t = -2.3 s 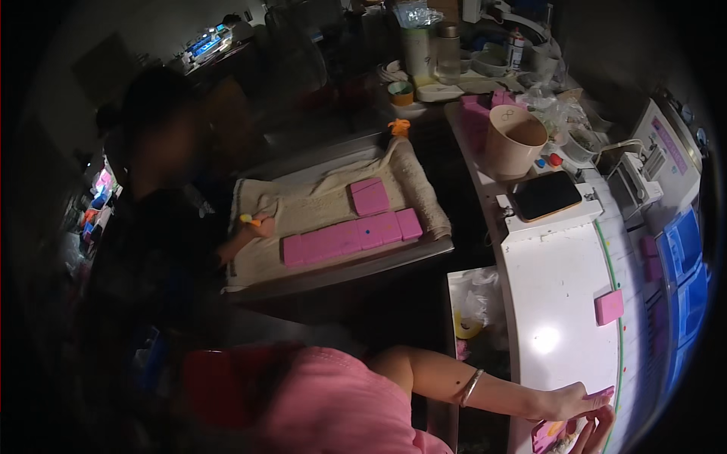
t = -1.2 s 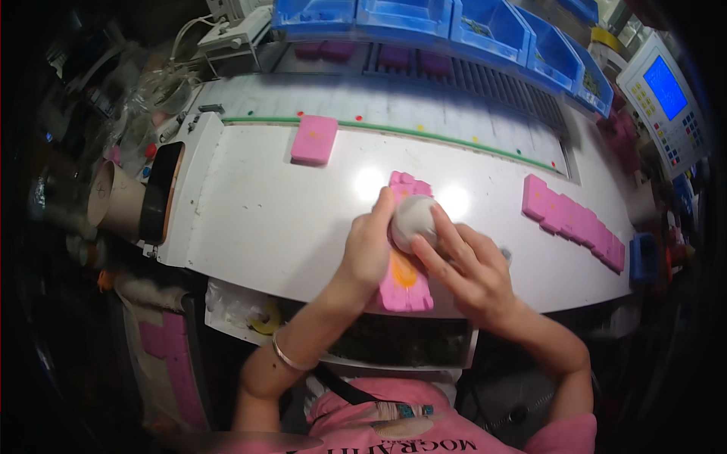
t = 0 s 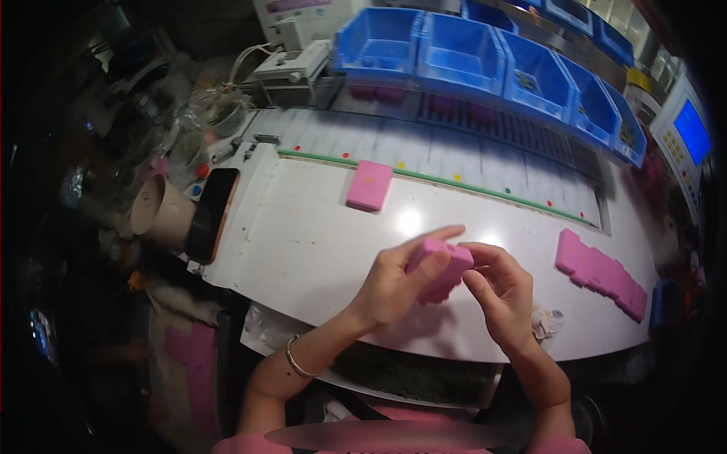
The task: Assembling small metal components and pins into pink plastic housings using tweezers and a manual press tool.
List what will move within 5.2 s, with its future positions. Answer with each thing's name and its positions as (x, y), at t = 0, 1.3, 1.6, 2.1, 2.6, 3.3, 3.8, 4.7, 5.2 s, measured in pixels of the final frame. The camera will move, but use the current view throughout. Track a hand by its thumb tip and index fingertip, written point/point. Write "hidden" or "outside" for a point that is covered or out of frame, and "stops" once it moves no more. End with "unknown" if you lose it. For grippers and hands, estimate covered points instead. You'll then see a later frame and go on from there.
pink rubber mold: (369, 185) (400, 267) (398, 292) (397, 291) (397, 325) (396, 310) (402, 284) (371, 338) (339, 383)
small green wax casting: hidden (393, 234) (406, 256) (415, 251) (407, 285) (452, 301) (466, 296) (470, 302) (430, 153)
left hand: (442, 253)/(451, 225) (368, 220)/(417, 242) (378, 231)/(431, 258) (387, 224)/(429, 265) (422, 310)/(430, 274) (444, 308)/(461, 287) (444, 289)/(467, 270) (430, 311)/(439, 295) (322, 356)/(335, 349)
right hand: (456, 282)/(457, 258) (403, 339)/(403, 318) (433, 251)/(427, 230) (437, 253)/(435, 239) (433, 297)/(448, 278) (480, 294)/(465, 319) (481, 287)/(464, 272) (491, 295)/(483, 282) (448, 163)/(438, 170)

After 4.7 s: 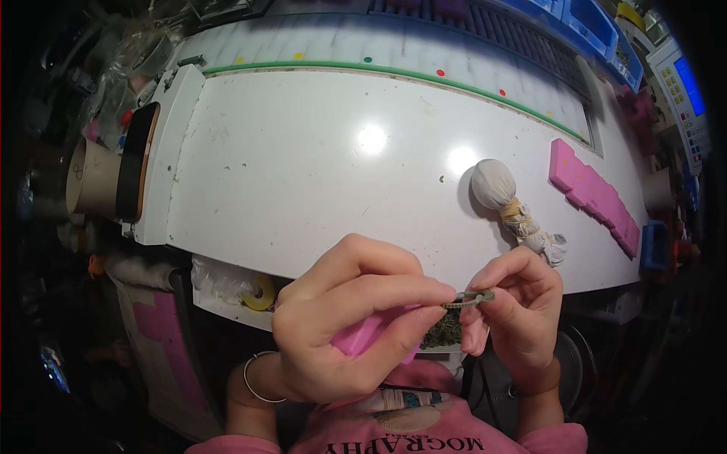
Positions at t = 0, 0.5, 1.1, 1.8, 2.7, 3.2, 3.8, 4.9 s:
pink rubber mold: (369, 334) (338, 382) (372, 272) (406, 252) (414, 232) (390, 222) (219, 92) (214, 81)
white cloth powder pouch: (510, 208) (510, 208) (429, 243) (417, 223) (470, 239) stops
small green wax casting: (468, 300) (427, 153) hidden hidden hidden hidden hidden hidden
left hand: (428, 309)/(436, 293) (321, 354)/(333, 349) (340, 226)/(390, 245) (376, 194)/(421, 221) (361, 218)/(420, 237) (392, 248)/(387, 217) (233, 106)/(239, 112) (226, 99)/(214, 85)
right hand: (489, 293)/(481, 280) (446, 163)/(435, 170) (455, 280)/(438, 238) (453, 258)/(414, 233) (427, 259)/(434, 213) (409, 250)/(413, 224) (396, 251)/(390, 231) (583, 236)/(584, 232)

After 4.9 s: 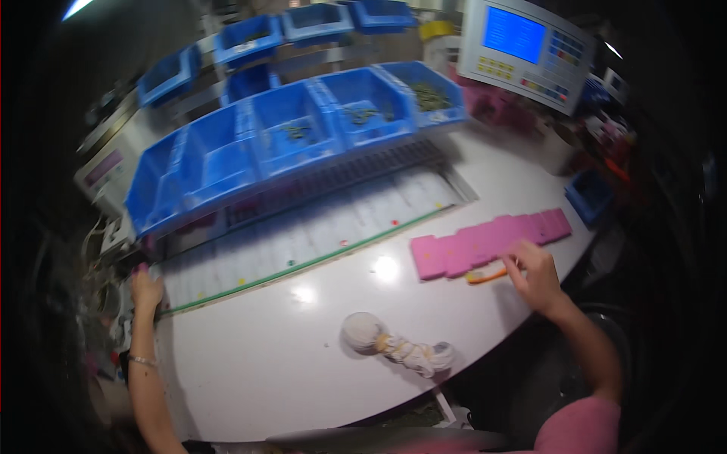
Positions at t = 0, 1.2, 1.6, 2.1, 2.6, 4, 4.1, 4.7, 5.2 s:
white cloth powder pouch: (386, 344) (386, 344) (386, 344) (386, 344) (389, 313) hidden hidden (405, 318) (405, 318)
row of pink rubber molds: (491, 242) (315, 282) (287, 294) (275, 296) (282, 289) stops
pink rubber mold: hidden hidden hidden hidden hidden outside outside outside (321, 360)
pink rubber mold: hidden hidden hidden hidden hidden outside outside outside (284, 367)
left hand: (158, 280)/(143, 269) (259, 345)/(234, 289) (255, 334)/(229, 284) (278, 323)/(253, 274) (383, 406)/(372, 372) outside outside outside (288, 430)/(274, 419)
right hand: (508, 261)/(508, 258) (393, 283)/(391, 226) (365, 293)/(348, 239) (361, 291)/(352, 244) (425, 322)/(393, 292) outside outside outside (339, 380)/(307, 330)

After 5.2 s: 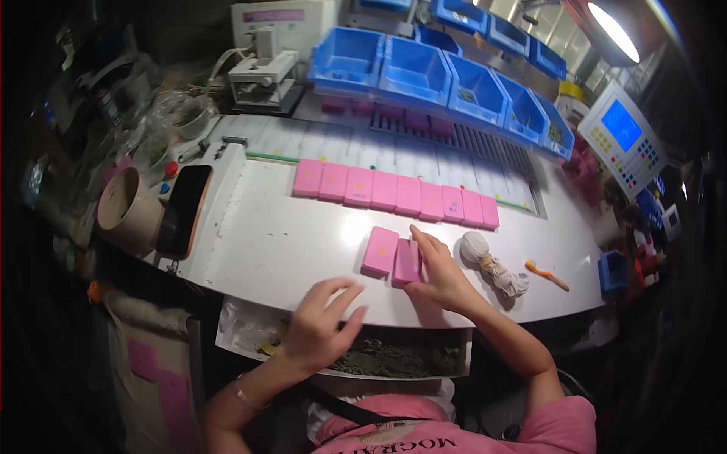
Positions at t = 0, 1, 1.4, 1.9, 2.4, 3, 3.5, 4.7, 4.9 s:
pink rubber mold: (407, 262) (465, 269) (442, 277) (429, 293) (426, 293) (429, 284) (441, 268) (425, 281) (426, 284)
green wax frame casting: hidden hidden (434, 266) (436, 273) (432, 277) (434, 272) (451, 273) stops
left hand: (354, 309)/(356, 289) (455, 263)/(463, 271) (414, 253)/(444, 267) (415, 259)/(447, 292) (413, 262)/(443, 294) (412, 250)/(442, 276) (431, 257)/(440, 252) (418, 246)/(433, 295) (422, 254)/(432, 300)
right hand: (407, 289)/(414, 230) (476, 277)/(484, 254) (461, 317)/(463, 302) (451, 257)/(448, 252) (441, 265)/(444, 264) (460, 245)/(453, 245) (455, 241)/(428, 246) (429, 271)/(430, 266) (434, 276)/(433, 272)

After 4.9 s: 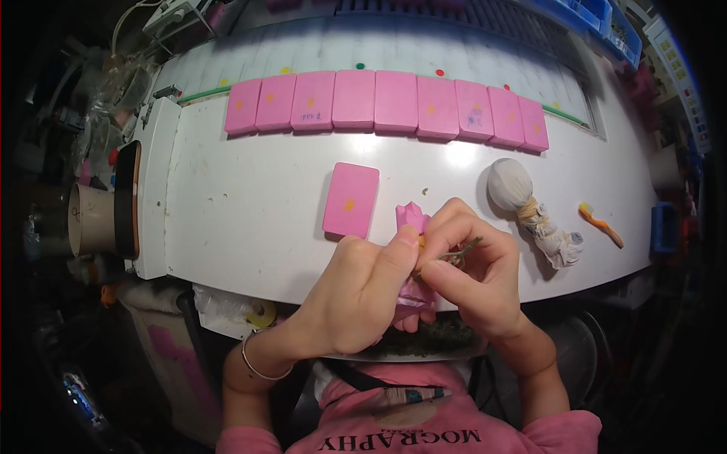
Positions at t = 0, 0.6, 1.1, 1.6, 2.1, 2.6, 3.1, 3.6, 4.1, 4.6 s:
white cloth powder pouch: (528, 210) (528, 210) (528, 210) (528, 210) (528, 210) (528, 210) (528, 210) (521, 195) (469, 200) (455, 245)
pink rubber mold: (412, 278) (417, 266) (407, 311) (411, 334) (410, 326) (489, 288) (507, 256) (452, 247) (460, 254) (463, 209)
green wax frame casting: (454, 257) (473, 243) (434, 251) (422, 266) (417, 263) (581, 91) hidden hidden hidden hidden
left hand: (404, 227)/(425, 298) (401, 224)/(426, 284) (424, 273)/(429, 255) (429, 293)/(433, 270) (430, 286)/(432, 269) (449, 206)/(461, 205) (384, 158)/(451, 186) (414, 169)/(463, 221) (425, 164)/(468, 215) (413, 154)/(450, 172)
right hand: (423, 270)/(422, 263) (472, 246)/(458, 242) (449, 254)/(437, 226) (451, 288)/(457, 269) (448, 301)/(449, 336) (599, 103)/(585, 113) (510, 234)/(501, 203) (533, 257)/(530, 199) (493, 252)/(478, 201) (496, 295)/(461, 247)

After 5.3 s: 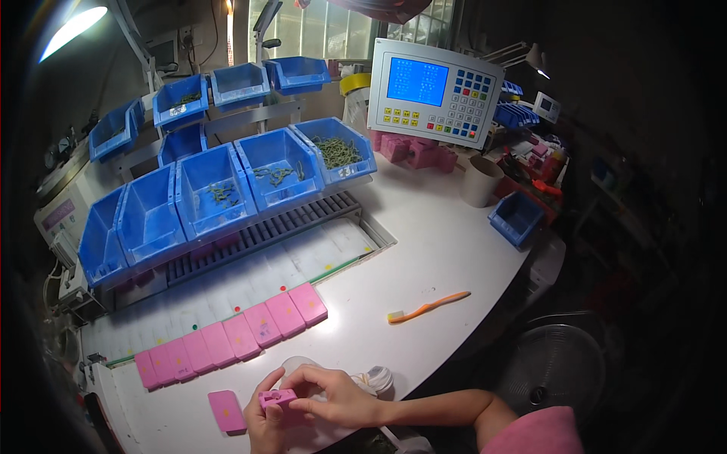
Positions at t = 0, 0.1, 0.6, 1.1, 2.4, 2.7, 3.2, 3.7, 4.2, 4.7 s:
pink rubber mold: (281, 404) (281, 403) (242, 418) (177, 395) (101, 345) (96, 328) (94, 326) hidden hidden hidden
pink rubber mold: (227, 411) (227, 411) (227, 411) (227, 411) (227, 411) (229, 420) (216, 394) (239, 411) (253, 439) (249, 440)
left hand: (268, 402)/(287, 387) (268, 396)/(287, 386) (210, 396)/(246, 382) (180, 397)/(190, 386) (114, 350)/(107, 337) (103, 322)/(96, 325) (218, 384)/(217, 378) (238, 404)/(263, 391) (220, 415)/(277, 417) (224, 418)/(281, 426)
right hand: (293, 403)/(284, 390) (291, 403)/(283, 390) (363, 295)/(354, 288) (438, 195)/(433, 185) (283, 420)/(246, 387) (264, 433)/(227, 395) (254, 416)/(215, 361) (273, 425)/(242, 388) (260, 408)/(241, 400) (252, 403)/(252, 399)

